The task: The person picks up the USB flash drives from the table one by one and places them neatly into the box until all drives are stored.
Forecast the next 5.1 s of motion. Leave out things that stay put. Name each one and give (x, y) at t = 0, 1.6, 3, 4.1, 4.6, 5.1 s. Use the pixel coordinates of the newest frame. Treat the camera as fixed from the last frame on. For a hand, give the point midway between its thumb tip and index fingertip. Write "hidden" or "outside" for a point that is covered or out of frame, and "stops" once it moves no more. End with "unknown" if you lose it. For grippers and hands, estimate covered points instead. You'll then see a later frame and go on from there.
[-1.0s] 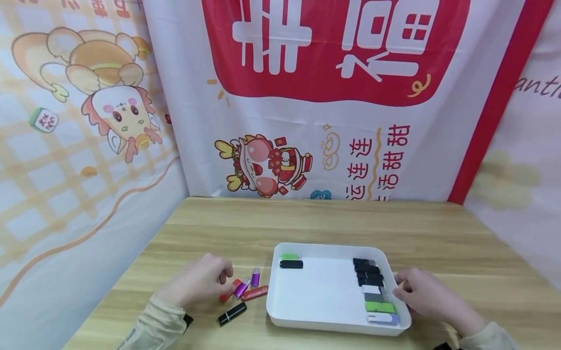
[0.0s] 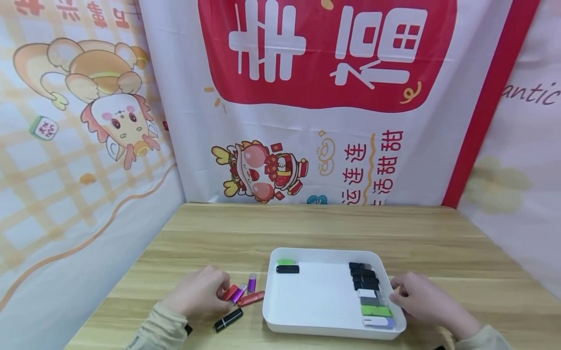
red USB flash drive: (229, 293) (227, 289) (231, 285) (247, 270) (267, 259) (281, 257)
left hand: (225, 301) (220, 297) (225, 290) (244, 276) (261, 265) (274, 262)

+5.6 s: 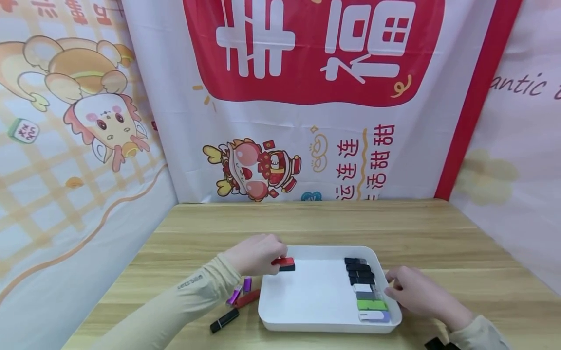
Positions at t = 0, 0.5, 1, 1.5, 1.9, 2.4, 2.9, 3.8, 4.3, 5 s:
red USB flash drive: (283, 262) (285, 272) stops
left hand: (275, 267) (279, 274) (276, 273) (276, 275) (277, 273) (278, 272) (279, 268) (229, 284) (222, 286) (223, 292)

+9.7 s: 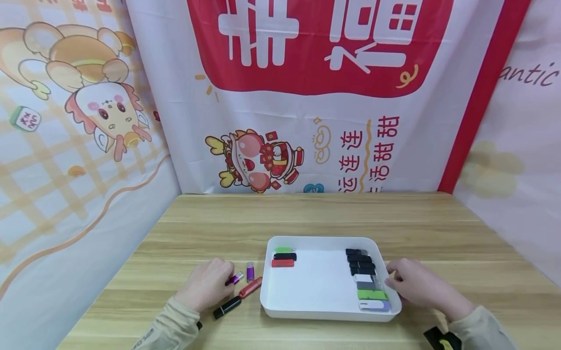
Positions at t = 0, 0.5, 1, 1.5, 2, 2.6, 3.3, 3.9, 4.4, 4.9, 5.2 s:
purple USB flash drive: (235, 279) (234, 279) (234, 277) (233, 275) (232, 271) (235, 263) (243, 258) (259, 251) (281, 256) (285, 265) (286, 269)
left hand: (225, 285) (223, 285) (222, 284) (222, 284) (224, 278) (228, 268) (235, 264) (251, 256) (270, 259) (274, 264) (276, 266)

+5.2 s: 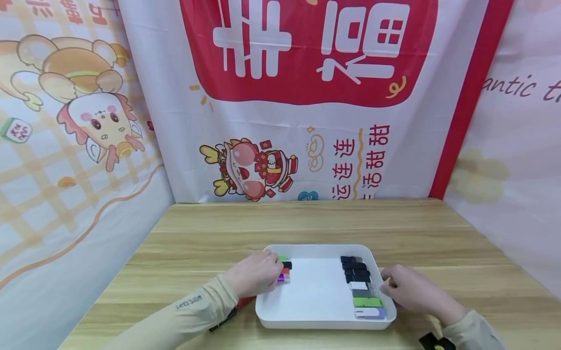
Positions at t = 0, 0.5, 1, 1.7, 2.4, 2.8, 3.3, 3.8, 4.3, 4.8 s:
left hand: (271, 275) (272, 275) (271, 269) (238, 267) (236, 275) (238, 272) (240, 273) (241, 272) (243, 276) (243, 281)

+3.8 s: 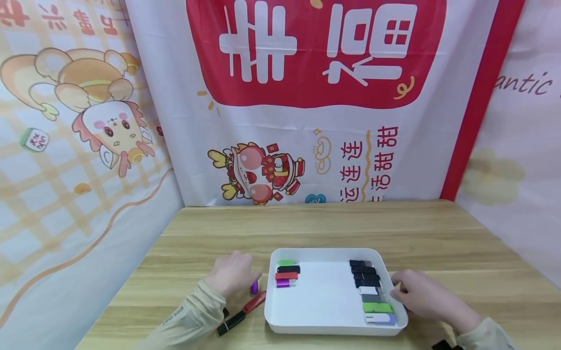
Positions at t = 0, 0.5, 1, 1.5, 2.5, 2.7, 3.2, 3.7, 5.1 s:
purple USB flash drive: (254, 287) (255, 288) (256, 283) (256, 281) (255, 283) (255, 282) (256, 283) (255, 279) (253, 257)
left hand: (249, 277) (251, 281) (252, 286) (252, 287) (248, 287) (248, 286) (248, 288) (251, 285) (247, 266)

